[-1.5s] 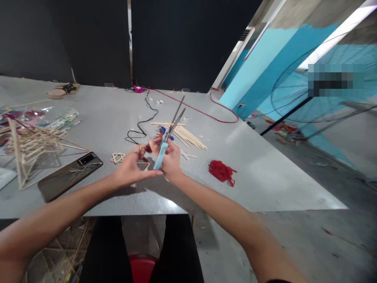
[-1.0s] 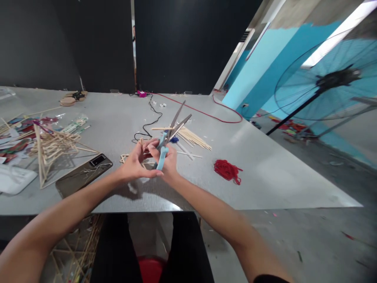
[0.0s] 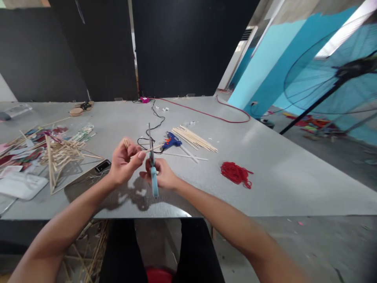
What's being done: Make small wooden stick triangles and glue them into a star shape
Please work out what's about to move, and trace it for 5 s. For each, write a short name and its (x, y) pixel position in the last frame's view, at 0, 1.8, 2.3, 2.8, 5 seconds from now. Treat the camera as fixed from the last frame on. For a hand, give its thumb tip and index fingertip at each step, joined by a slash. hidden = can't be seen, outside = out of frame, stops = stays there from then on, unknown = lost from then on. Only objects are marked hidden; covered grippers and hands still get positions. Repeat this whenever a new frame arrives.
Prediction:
scissors with light blue handles: (153, 166) (159, 169) (156, 169) (152, 170) hidden
bunch of short wooden sticks: (127, 145) (142, 166) (134, 156) (131, 155) (137, 157)
left hand: (143, 152)/(127, 155) (148, 172)/(144, 183) (147, 162)/(145, 174) (140, 159)/(131, 173) (144, 161)/(142, 176)
right hand: (139, 176)/(152, 174) (142, 183)/(152, 181) unknown

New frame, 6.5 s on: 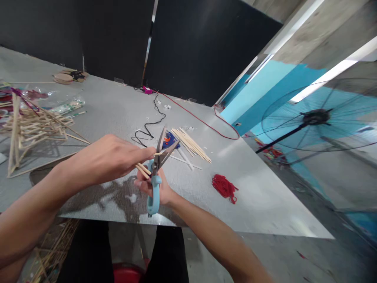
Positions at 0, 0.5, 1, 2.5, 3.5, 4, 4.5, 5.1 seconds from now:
scissors with light blue handles: (157, 167) (158, 164) (158, 165) (157, 163) (161, 152) (185, 172) (179, 176) (193, 176)
bunch of short wooden sticks: (144, 169) (142, 160) (144, 165) (141, 163) (123, 140) (131, 134) (140, 139) (138, 151)
left hand: (135, 157)/(153, 160) (147, 156)/(151, 164) (140, 154)/(150, 153) (138, 149)/(152, 147) (134, 129)/(139, 143) (139, 127)/(140, 141) (148, 136)/(144, 149) (152, 148)/(146, 158)
right hand: (131, 188)/(146, 185) (135, 176)/(147, 178) (134, 179)/(147, 183) (134, 176)/(148, 181) (142, 162)/(149, 162) (191, 186)/(192, 185) (190, 172)/(192, 180) (159, 140)/(157, 150)

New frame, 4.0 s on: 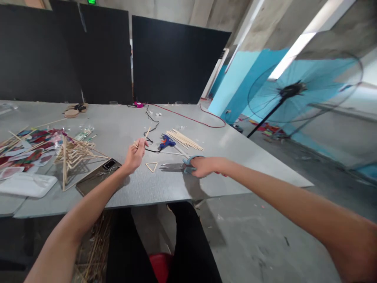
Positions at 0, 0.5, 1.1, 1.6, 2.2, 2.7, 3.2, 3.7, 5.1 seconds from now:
scissors with light blue handles: (186, 164) (182, 168) (195, 163) stops
bunch of short wooden sticks: (140, 144) (147, 146) (147, 155) (152, 159) (151, 162) (143, 147) (146, 149) (156, 154) (154, 155)
left hand: (144, 138)/(147, 147) (152, 142)/(151, 152) (156, 150)/(154, 159) (156, 156)/(159, 156) (151, 161)/(156, 160) (153, 143)/(152, 149) (153, 146)/(150, 150) (162, 151)/(161, 155) (160, 160)/(158, 166)
right hand: (193, 173)/(194, 172) (189, 162)/(193, 168) (160, 143)/(160, 151) (161, 153)/(161, 155) (161, 155)/(160, 156) (163, 146)/(163, 152) (156, 193)/(164, 191) (153, 161)/(153, 151) (158, 152)/(157, 154)

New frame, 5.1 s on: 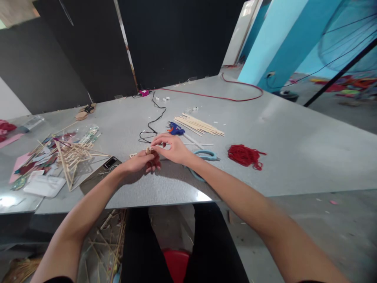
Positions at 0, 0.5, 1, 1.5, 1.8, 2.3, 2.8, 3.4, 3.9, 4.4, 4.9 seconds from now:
left hand: (158, 155)/(156, 163) (159, 157)/(156, 165) (155, 149)/(162, 154) (157, 154)/(164, 158) (156, 158)/(164, 163) (157, 152)/(168, 157) (156, 152)/(165, 158) (157, 152)/(167, 159) (157, 154)/(167, 161) (158, 151)/(169, 160) (161, 157)/(168, 164)
right hand: (152, 147)/(152, 149) (152, 149)/(153, 151) (150, 160)/(145, 144) (151, 158)/(143, 147) (150, 160)/(140, 148) (150, 161)/(143, 146) (150, 159)/(144, 147) (150, 163)/(143, 142) (149, 163)/(145, 147) (149, 162)/(145, 149) (148, 163)/(145, 151)

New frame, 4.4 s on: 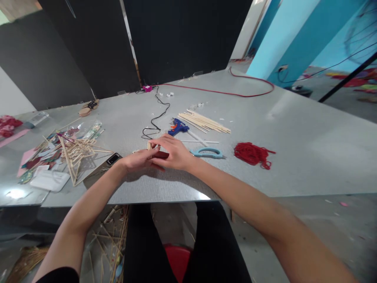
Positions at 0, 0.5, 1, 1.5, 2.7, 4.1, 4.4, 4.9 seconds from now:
bunch of short wooden sticks: (150, 145) (150, 148) (161, 136) (161, 136) (154, 171) (150, 172) stops
small wooden stick star: (136, 152) (136, 152) (136, 152) (143, 152) (141, 150) (133, 145) stops
left hand: (161, 148)/(172, 157) (164, 153)/(171, 161) (147, 132)/(155, 140) (152, 159)/(146, 152) (149, 154)/(145, 156) (135, 149)/(132, 143) (135, 144)/(132, 140) (149, 151)/(146, 152)
right hand: (152, 158)/(148, 146) (151, 160)/(148, 147) (156, 144)/(158, 126) (157, 143)/(157, 126) (155, 180)/(154, 168) (162, 153)/(161, 152) (161, 154)/(160, 152) (158, 155)/(156, 154)

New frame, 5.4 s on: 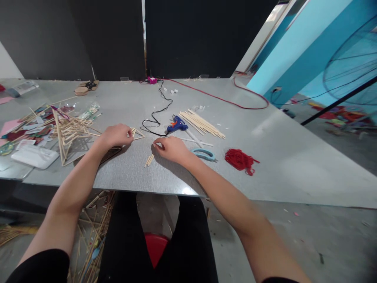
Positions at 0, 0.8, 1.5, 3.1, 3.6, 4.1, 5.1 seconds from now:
left hand: (132, 138)/(130, 139) (137, 137)/(137, 133) (138, 139)/(139, 138) unknown
right hand: (156, 146)/(155, 145) (155, 146)/(155, 147) (156, 147)/(156, 148) (146, 160)/(138, 156) (150, 160)/(143, 158) (152, 160)/(144, 159) (149, 155)/(147, 156)

